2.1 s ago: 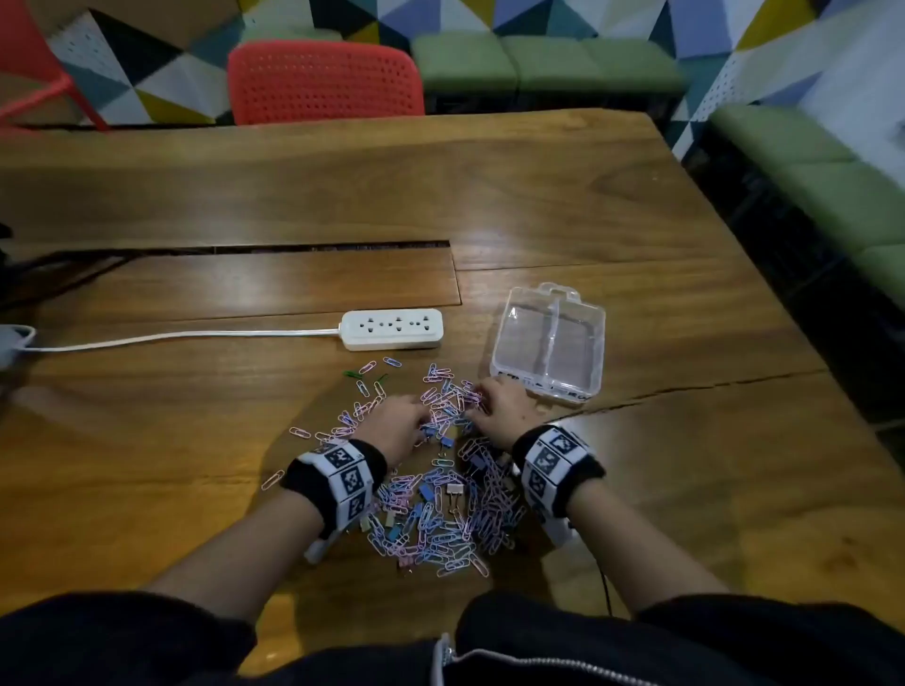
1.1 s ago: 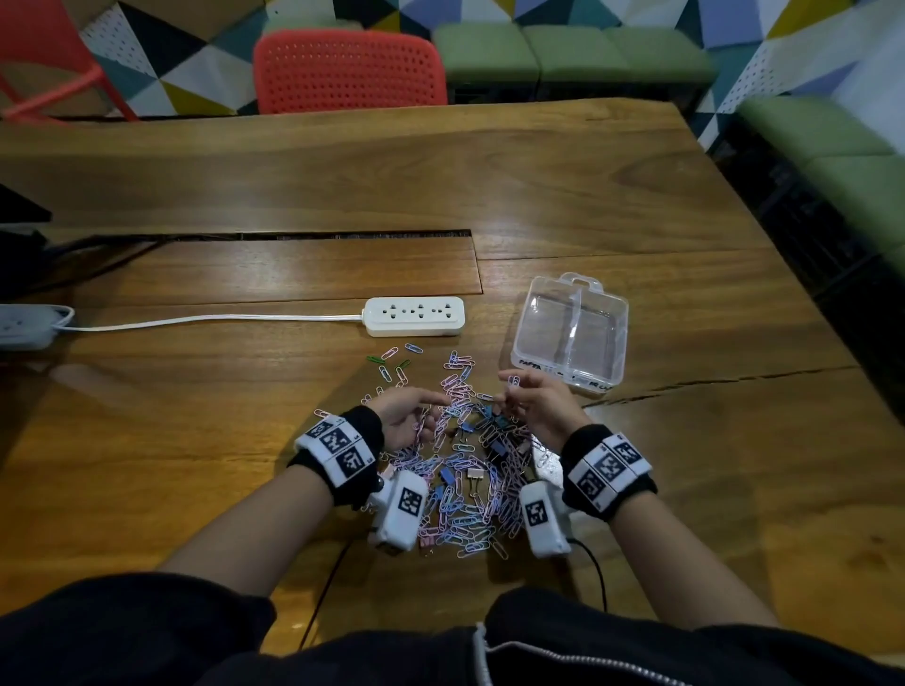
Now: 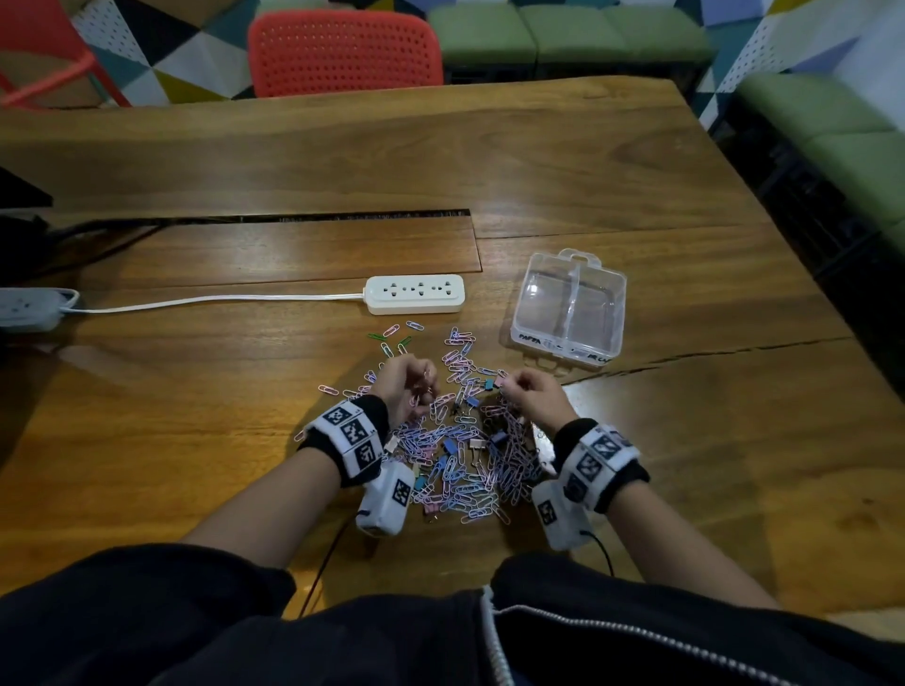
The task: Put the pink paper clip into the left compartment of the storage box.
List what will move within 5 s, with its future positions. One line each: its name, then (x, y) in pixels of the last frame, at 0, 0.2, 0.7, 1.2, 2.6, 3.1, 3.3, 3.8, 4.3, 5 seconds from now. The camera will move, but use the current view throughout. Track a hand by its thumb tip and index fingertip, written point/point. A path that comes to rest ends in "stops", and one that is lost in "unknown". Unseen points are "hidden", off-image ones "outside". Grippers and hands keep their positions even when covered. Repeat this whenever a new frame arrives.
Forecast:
bunch of pastel paper clips: (421, 396) (422, 402) hidden hidden hidden hidden hidden hidden (466, 416) (544, 300)
left hand: (422, 372)/(426, 380) (438, 369)/(425, 382) (452, 416)/(432, 414) (450, 427)/(435, 436) (478, 444)/(468, 462) (511, 448)/(496, 459) (511, 475)/(497, 450) (486, 435)/(479, 451) (484, 407)/(480, 401) (542, 233)/(545, 282)
right hand: (503, 383)/(504, 391) (535, 399)/(531, 390) (539, 432)/(522, 432) (498, 468)/(513, 454) (501, 474)/(511, 471) (533, 445)/(529, 440) (543, 433)/(534, 440) (518, 461)/(516, 456) (518, 476)/(507, 456) (575, 249)/(548, 264)

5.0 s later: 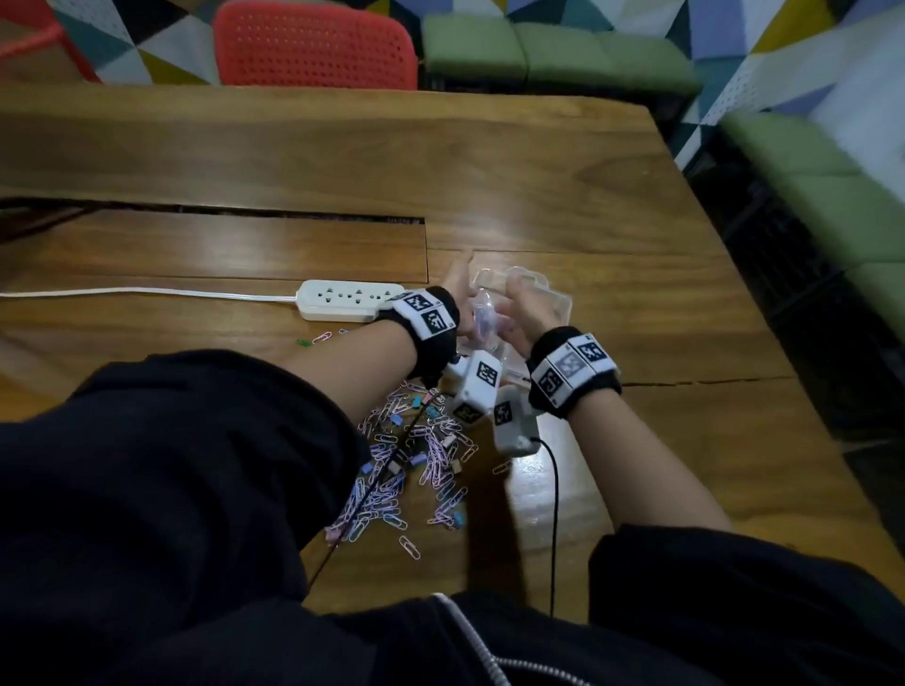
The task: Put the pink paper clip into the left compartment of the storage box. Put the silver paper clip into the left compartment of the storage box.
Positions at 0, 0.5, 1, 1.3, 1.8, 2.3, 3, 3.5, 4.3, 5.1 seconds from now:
left hand: (478, 249)/(485, 300) (443, 395)/(458, 384) (454, 425)/(456, 420) (444, 407)/(447, 403) (442, 480)/(437, 453) (448, 464)/(435, 449) (447, 463)/(442, 443) (439, 422)/(438, 432) (449, 460)/(435, 449) (434, 460)/(440, 472)
right hand: (509, 269)/(484, 281) (503, 446)/(497, 435) (494, 463)/(495, 466) (500, 435)/(496, 426) (456, 454)/(459, 448) (495, 447)/(496, 452) (481, 474)/(488, 475) (472, 453)/(479, 464) (459, 463)/(461, 450) (493, 446)/(485, 457)

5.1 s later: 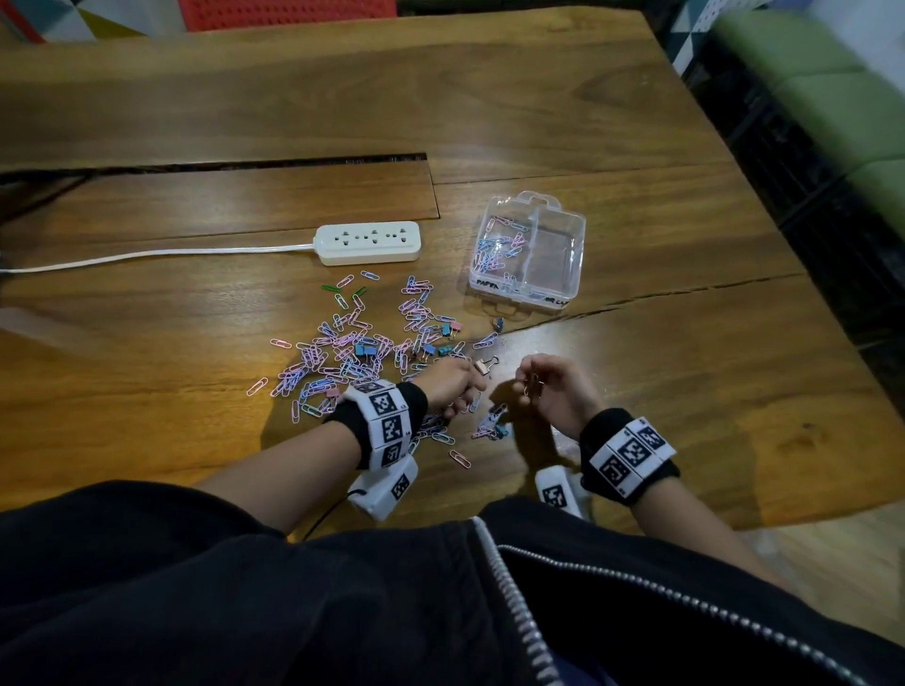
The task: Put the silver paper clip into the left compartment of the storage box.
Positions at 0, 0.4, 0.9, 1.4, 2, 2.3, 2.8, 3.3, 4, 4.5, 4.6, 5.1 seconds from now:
bunch of pink and blue paper clips: (461, 399) (453, 392) (442, 382) hidden hidden hidden hidden hidden hidden hidden (392, 397) (391, 398)
left hand: (472, 379)/(481, 387) (478, 390)/(461, 377) (451, 368)/(451, 366) (488, 377)/(471, 403) (495, 432)/(483, 433) (442, 396)/(445, 395) (455, 428)/(437, 415) (445, 427)/(433, 433) (431, 423)/(414, 403) (429, 387)/(417, 400) (417, 382)/(404, 383) (422, 404)/(408, 391)
right hand: (527, 359)/(523, 368) (497, 409)/(495, 399) (514, 393)/(501, 388) (510, 432)/(518, 420) (513, 427)/(508, 415) (484, 438)/(490, 418) (462, 439)/(464, 442) (486, 405)/(484, 420) (461, 413)/(469, 419) (472, 400)/(460, 394) (472, 394)/(460, 393) (427, 431)/(427, 421)

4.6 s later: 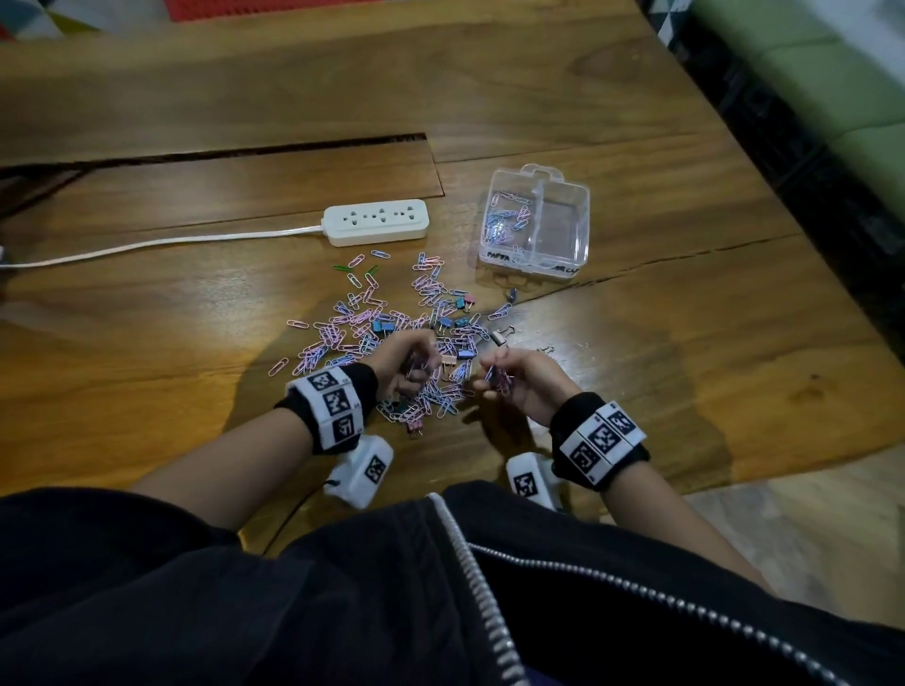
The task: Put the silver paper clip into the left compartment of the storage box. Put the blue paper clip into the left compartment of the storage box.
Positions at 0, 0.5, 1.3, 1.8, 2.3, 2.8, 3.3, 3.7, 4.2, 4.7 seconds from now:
bunch of pink and blue paper clips: (417, 366) (416, 367) (415, 368) (418, 370) (422, 372) (426, 374) (427, 361) (427, 351) (501, 216) (508, 219)
small bunch of paper clips: (499, 379) (501, 377) (503, 373) (502, 370) (502, 367) (502, 363) (513, 307) (521, 265) (531, 213) (509, 227)
left hand: (441, 350)/(428, 351) (445, 374)/(432, 361) (427, 351)/(429, 351) (459, 369)/(438, 380) (457, 408)/(442, 412) (455, 354)/(447, 371) (458, 384)/(443, 388) (450, 331)/(449, 338) (508, 158)/(515, 204) (497, 227)/(501, 237)
right hand: (494, 360)/(484, 359) (451, 400)/(449, 391) (477, 340)/(490, 362) (474, 411)/(481, 412) (474, 391)/(486, 397) (472, 335)/(486, 353) (463, 374)/(458, 362) (473, 372)/(484, 381) (517, 205)/(529, 206) (518, 250)/(522, 243)

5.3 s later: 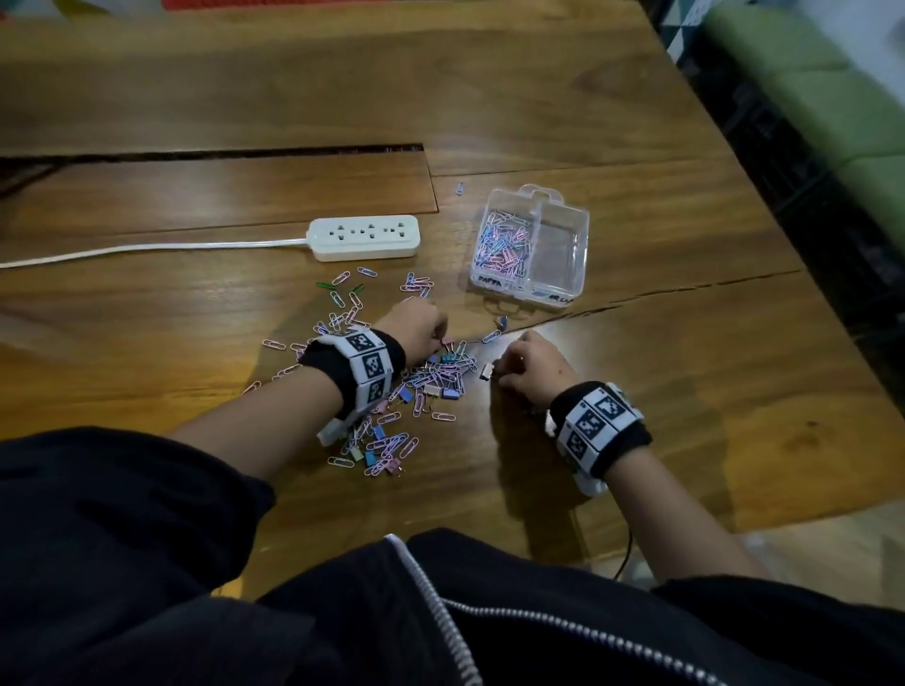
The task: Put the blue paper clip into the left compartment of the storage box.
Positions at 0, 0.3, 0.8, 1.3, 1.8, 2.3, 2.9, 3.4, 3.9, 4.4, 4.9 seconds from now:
bunch of mostly pink paper clips: hidden hidden hidden hidden (405, 283) (400, 314) hidden hidden hidden hidden (403, 311)
left hand: (441, 335)/(438, 330) (438, 334)/(436, 325) (419, 283)/(419, 287) (426, 282)/(399, 264) (406, 278)/(410, 278) (403, 300)/(418, 303) (435, 317)/(421, 325) (436, 300)/(431, 304) (451, 316)/(441, 319) (436, 306)/(430, 299) (418, 298)/(414, 298)
right hand: (499, 380)/(501, 368) (496, 345)/(483, 327) (498, 353)/(500, 348) (522, 336)/(517, 321) (510, 361)/(506, 353) (508, 377)/(510, 363) (511, 360)/(525, 368) (486, 353)/(469, 350) (468, 356)/(465, 340) (488, 347)/(505, 335) (473, 326)/(488, 333)

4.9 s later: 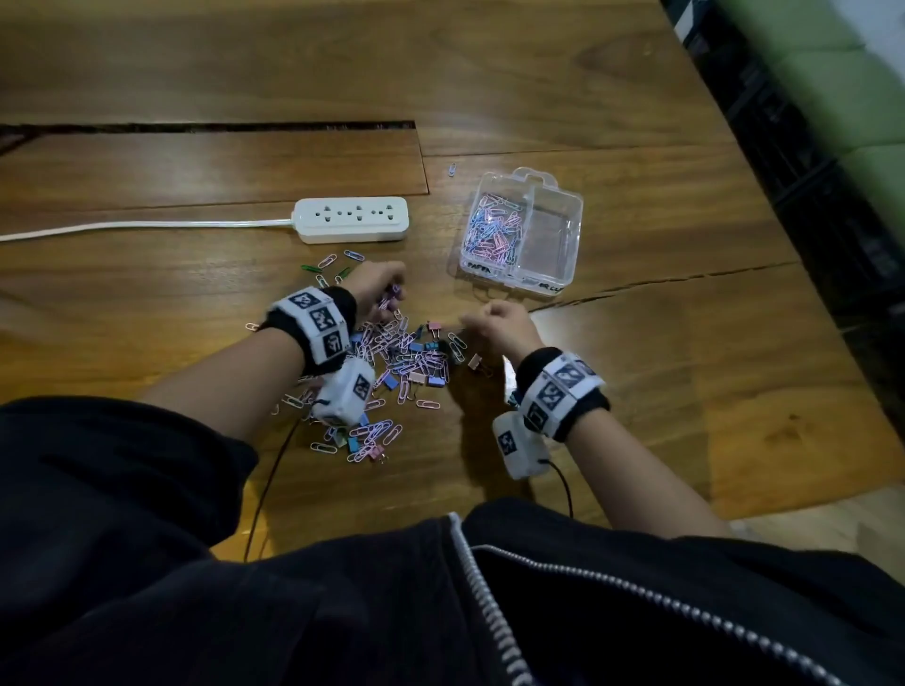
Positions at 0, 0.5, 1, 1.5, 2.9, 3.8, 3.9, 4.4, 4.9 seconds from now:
bunch of mostly pink paper clips: (389, 297) (392, 310) hidden hidden hidden (398, 338) (395, 323) (477, 239) (489, 234)
left hand: (404, 284)/(400, 284) (405, 333)/(401, 300) (405, 303)/(397, 316) (401, 343)/(387, 327) (420, 319)/(407, 333) (417, 318)/(416, 325) (406, 311)/(406, 307) (486, 195)/(494, 221) (428, 231)/(438, 235)
right hand: (459, 314)/(474, 322) (467, 348)/(459, 345) (440, 343)/(452, 347) (433, 364)/(437, 363) (463, 351)/(471, 349) (450, 354)/(464, 365) (447, 382)/(455, 371) (485, 364)/(482, 361) (512, 222)/(503, 225)

